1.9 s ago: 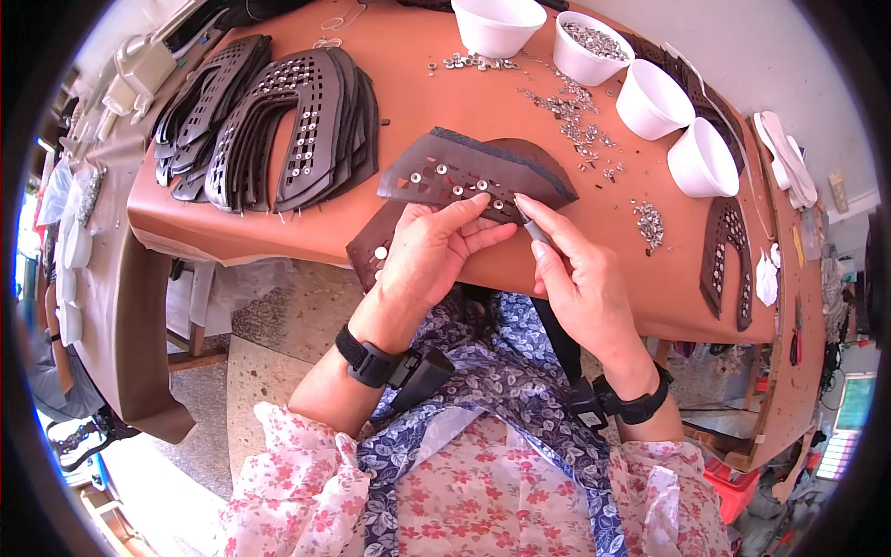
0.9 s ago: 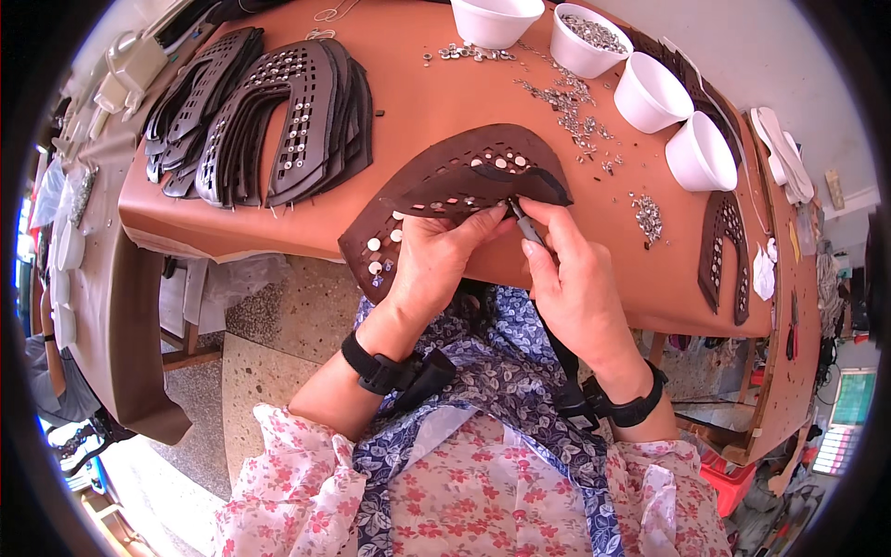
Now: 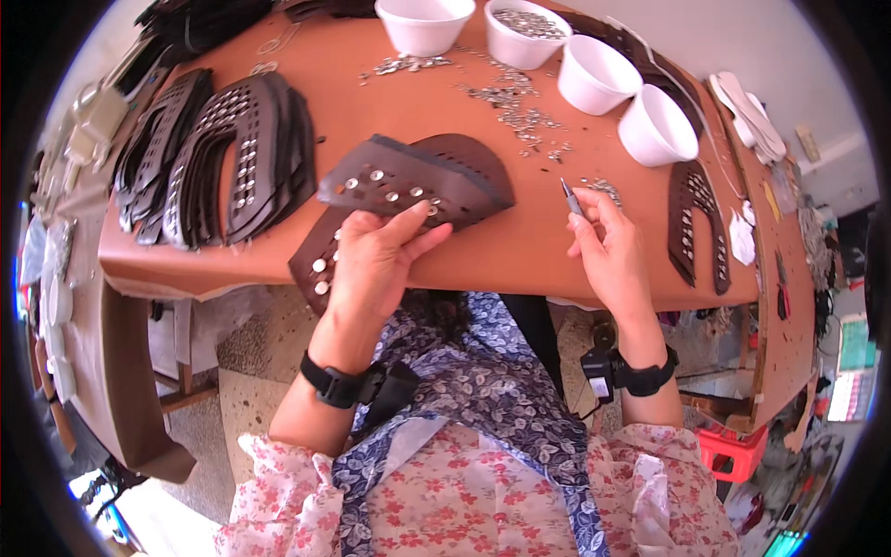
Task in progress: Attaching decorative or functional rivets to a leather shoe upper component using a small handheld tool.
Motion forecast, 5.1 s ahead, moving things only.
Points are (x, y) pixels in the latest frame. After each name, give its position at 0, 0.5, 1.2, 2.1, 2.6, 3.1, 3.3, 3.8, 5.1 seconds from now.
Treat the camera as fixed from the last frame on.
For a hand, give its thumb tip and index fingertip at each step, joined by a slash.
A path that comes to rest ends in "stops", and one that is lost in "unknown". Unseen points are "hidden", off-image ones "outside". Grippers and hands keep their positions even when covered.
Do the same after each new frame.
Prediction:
small grey handheld rivet tool: (572, 202) (587, 172) (581, 160) (580, 159) (581, 158) (569, 164) (562, 168) (543, 177) (460, 220)
left hand: (416, 206)/(424, 192) (391, 206)/(404, 189) stops
right hand: (570, 215)/(567, 191) (592, 180)/(587, 166) (588, 166)/(582, 155) (587, 166)/(581, 154) (588, 161)/(582, 153) (593, 164)/(578, 144) (596, 168)/(578, 144) (557, 187)/(531, 162) (471, 224)/(446, 199)

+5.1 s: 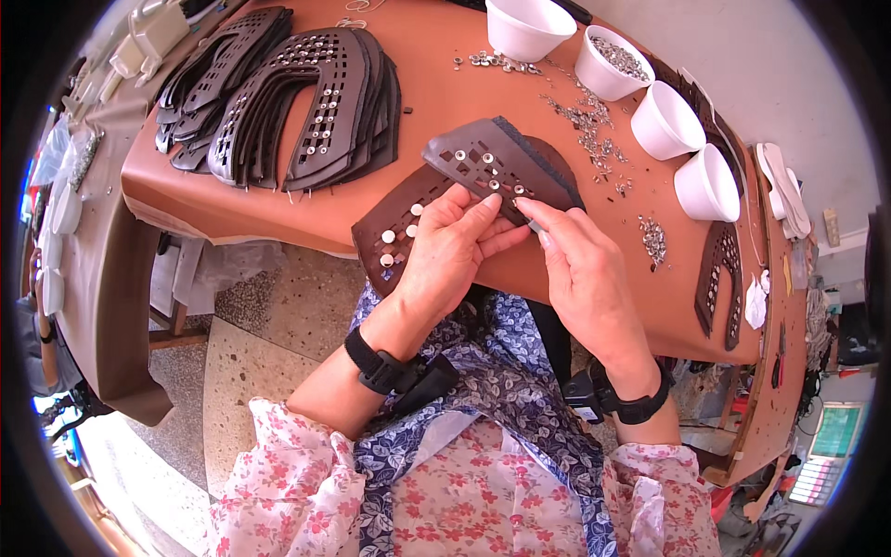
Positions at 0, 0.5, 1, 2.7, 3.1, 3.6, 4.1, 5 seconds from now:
brown perforated leather shoe upper: (494, 167) (493, 167) (495, 180) stops
left hand: (489, 194)/(509, 182) (496, 200)/(514, 184) (510, 221)/(517, 203) (500, 200)/(507, 185) stops
right hand: (545, 234)/(527, 204) (541, 232)/(527, 204) (541, 235)/(538, 223) (790, 415)/(817, 397) (614, 309)/(614, 277) (570, 295)/(567, 266) (570, 292)/(569, 265) (608, 293)/(613, 268)

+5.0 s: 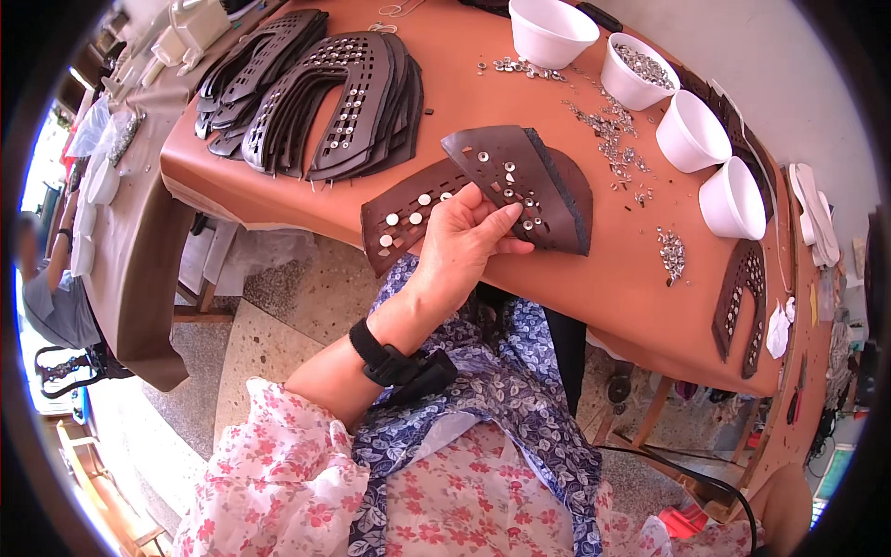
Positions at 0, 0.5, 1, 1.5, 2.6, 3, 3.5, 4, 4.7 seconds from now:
small grey handheld rivet tool: hidden hidden hidden hidden (655, 263) (676, 215) (654, 210) (654, 206) (569, 219)
left hand: (514, 206)/(523, 187) (511, 205)/(520, 187) (511, 206)/(519, 187) (512, 205)/(519, 187) (505, 193)/(514, 172) (494, 194)/(507, 173) (490, 197)/(503, 175) (492, 195)/(504, 175) (512, 199)/(523, 174)
right hand: (617, 303)/(624, 277) (665, 316)/(676, 294) (701, 331)/(714, 314) (737, 352)/(750, 339) (657, 252)/(662, 241) (681, 224)/(679, 205) (661, 218)/(657, 204) (665, 219)/(656, 199) (579, 228)/(562, 193)

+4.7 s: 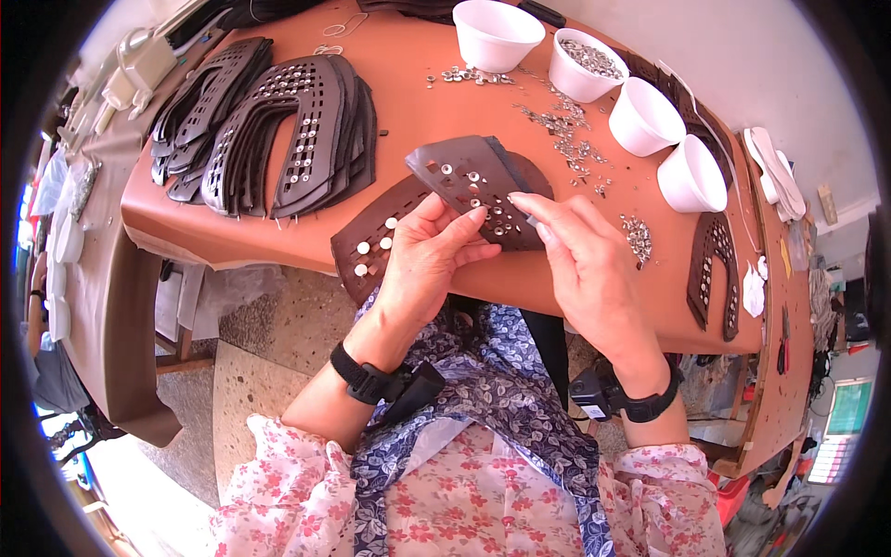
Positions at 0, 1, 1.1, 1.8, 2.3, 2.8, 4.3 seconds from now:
small grey handheld rivet tool: (533, 223) (519, 227) (519, 227) (510, 230) (509, 242) (645, 202) (611, 170)
left hand: (475, 210)/(482, 183) (490, 222)/(496, 206) (490, 222)/(496, 206) (486, 232)/(490, 211) (476, 214)/(482, 207) (468, 212)/(476, 209) (468, 216)/(474, 208)
right hand: (543, 230)/(523, 199) (529, 232)/(511, 204) (528, 233)/(511, 205) (519, 241)/(518, 226) (518, 254)/(518, 241) (650, 208)/(650, 198) (619, 172)/(616, 169)

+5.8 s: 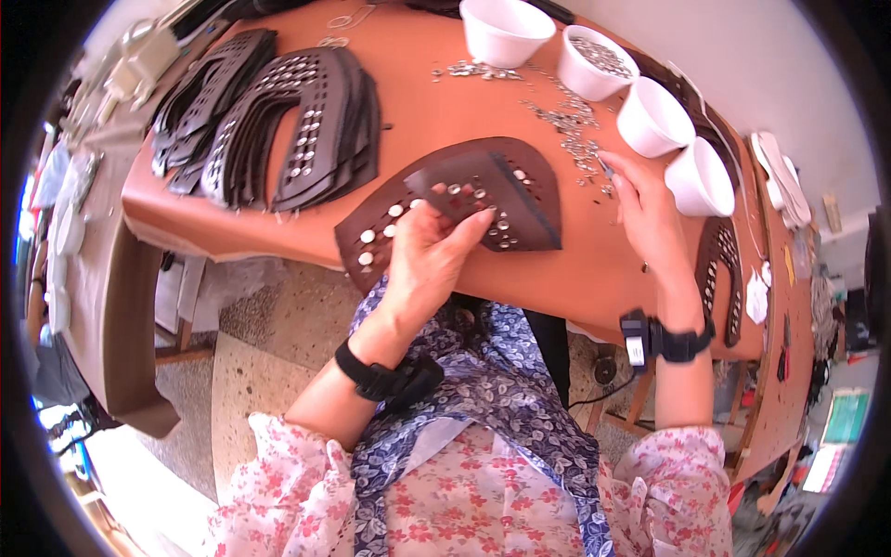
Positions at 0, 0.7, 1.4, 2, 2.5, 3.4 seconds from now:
brown perforated leather shoe upper: (473, 192) (462, 185) (468, 181) (481, 189) (479, 185) (502, 179)
small grey handheld rivet tool: (607, 170) (562, 190) (499, 218) (571, 223) (565, 219) (618, 203)
left hand: (484, 216)/(485, 198) (487, 218)/(493, 196) (488, 222)/(487, 204) (449, 183)/(473, 177) (433, 177)/(465, 173) (496, 316)/(547, 290)
right hand: (612, 178)/(598, 156) (513, 232)/(488, 201) (510, 226)/(507, 212) (557, 230)/(562, 211) (546, 233)/(554, 219) (619, 217)/(619, 199)

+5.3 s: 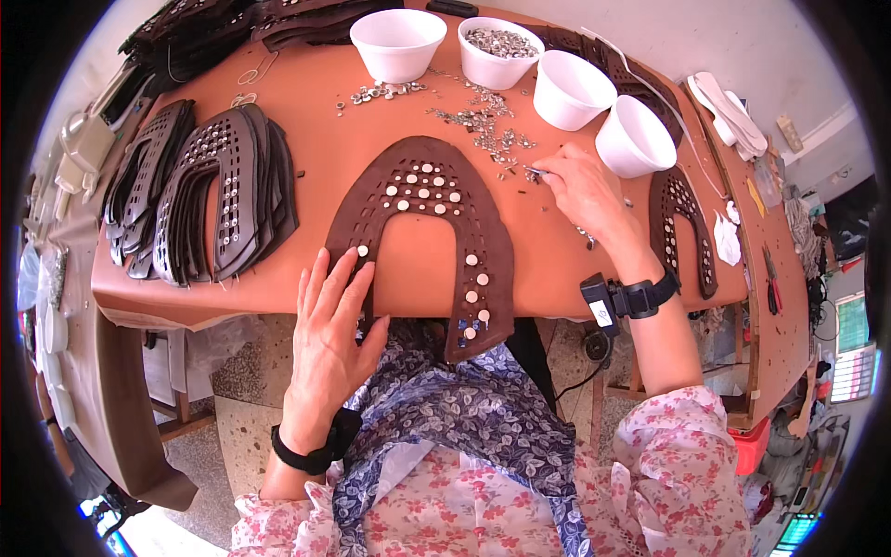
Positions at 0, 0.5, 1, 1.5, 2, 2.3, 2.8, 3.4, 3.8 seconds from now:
brown perforated leather shoe upper: (422, 192) (422, 192) (416, 194) (416, 202) (392, 261) (373, 261) (366, 268) stops
small grey handheld rivet tool: (537, 171) (537, 171) (539, 173) (457, 265) (413, 280) (385, 290) (384, 275) (374, 285) (371, 284)
left hand: (376, 321)/(368, 265) (376, 320)/(367, 263) (372, 312)/(344, 260) (342, 288)/(341, 247) (324, 299)/(345, 268) (321, 310)/(339, 275) (321, 303)/(337, 282) (323, 308)/(341, 279) (335, 310)/(348, 280)
right hand: (551, 176)/(540, 169) (548, 177)/(537, 166) (549, 168)/(531, 157) (469, 265)/(445, 250) (429, 283)/(399, 265) (400, 297)/(365, 277) (393, 277)/(366, 263) (379, 289)/(353, 272) (383, 292)/(353, 274)

